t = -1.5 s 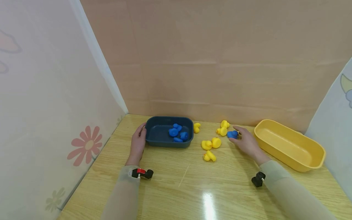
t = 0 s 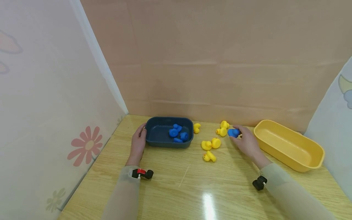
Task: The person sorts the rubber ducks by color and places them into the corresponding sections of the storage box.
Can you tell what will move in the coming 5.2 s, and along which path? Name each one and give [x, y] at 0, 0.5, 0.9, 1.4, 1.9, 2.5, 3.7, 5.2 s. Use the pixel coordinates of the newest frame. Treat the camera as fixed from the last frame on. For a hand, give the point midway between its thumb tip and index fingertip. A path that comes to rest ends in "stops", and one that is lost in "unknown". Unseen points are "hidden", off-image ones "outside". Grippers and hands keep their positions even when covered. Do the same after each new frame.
blue rubber duck: [234, 133] [219, 130] [207, 131] [194, 132] [185, 131] [174, 131] [169, 134] [167, 139]
right hand: [236, 133] [221, 131] [209, 134] [195, 134] [185, 133] [175, 132] [169, 135] [190, 142]

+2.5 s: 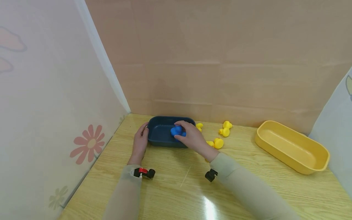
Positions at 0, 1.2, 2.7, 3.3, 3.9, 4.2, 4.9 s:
blue rubber duck: [177, 131] [171, 133] [168, 138] stops
left hand: [149, 125] [149, 125] [148, 126] [143, 126] [142, 126] [142, 126] [155, 126]
right hand: [177, 132] [171, 135] [192, 142] [216, 145] [243, 148] [253, 147] [288, 148]

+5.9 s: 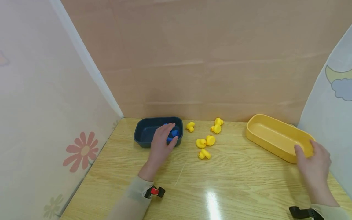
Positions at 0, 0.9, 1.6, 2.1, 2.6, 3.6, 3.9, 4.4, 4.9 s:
yellow plastic tray: [281, 139] [279, 139] [268, 137] [260, 139] [256, 140] stops
yellow rubber duck: [204, 154] [204, 154] [204, 154] [204, 154] [204, 154] [206, 155] [206, 153] [222, 142] [245, 138]
left hand: [179, 132] [201, 144] [205, 151] [205, 154] [205, 156] [208, 156] [210, 154] [225, 143] [249, 140]
right hand: [313, 145] [315, 148] [306, 143] [297, 141] [291, 141] stops

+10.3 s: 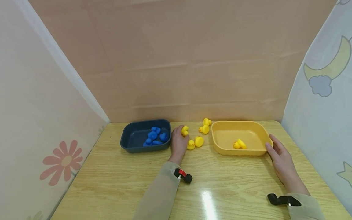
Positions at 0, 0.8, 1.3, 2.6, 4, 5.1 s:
yellow rubber duck: [185, 131] [188, 128] [193, 125] [227, 137] [230, 147] [230, 147]
left hand: [189, 131] [192, 129] [198, 126] [233, 138] [215, 135] [197, 138]

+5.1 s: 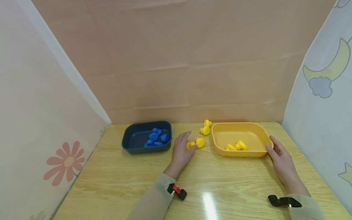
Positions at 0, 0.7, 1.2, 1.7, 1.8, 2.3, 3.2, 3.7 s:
yellow rubber duck: [190, 145] [190, 145] [190, 146] [191, 147] [191, 147] [190, 146] [200, 140] hidden
left hand: [197, 139] [197, 142] [197, 145] [197, 146] [197, 147] [196, 145] [205, 140] unknown

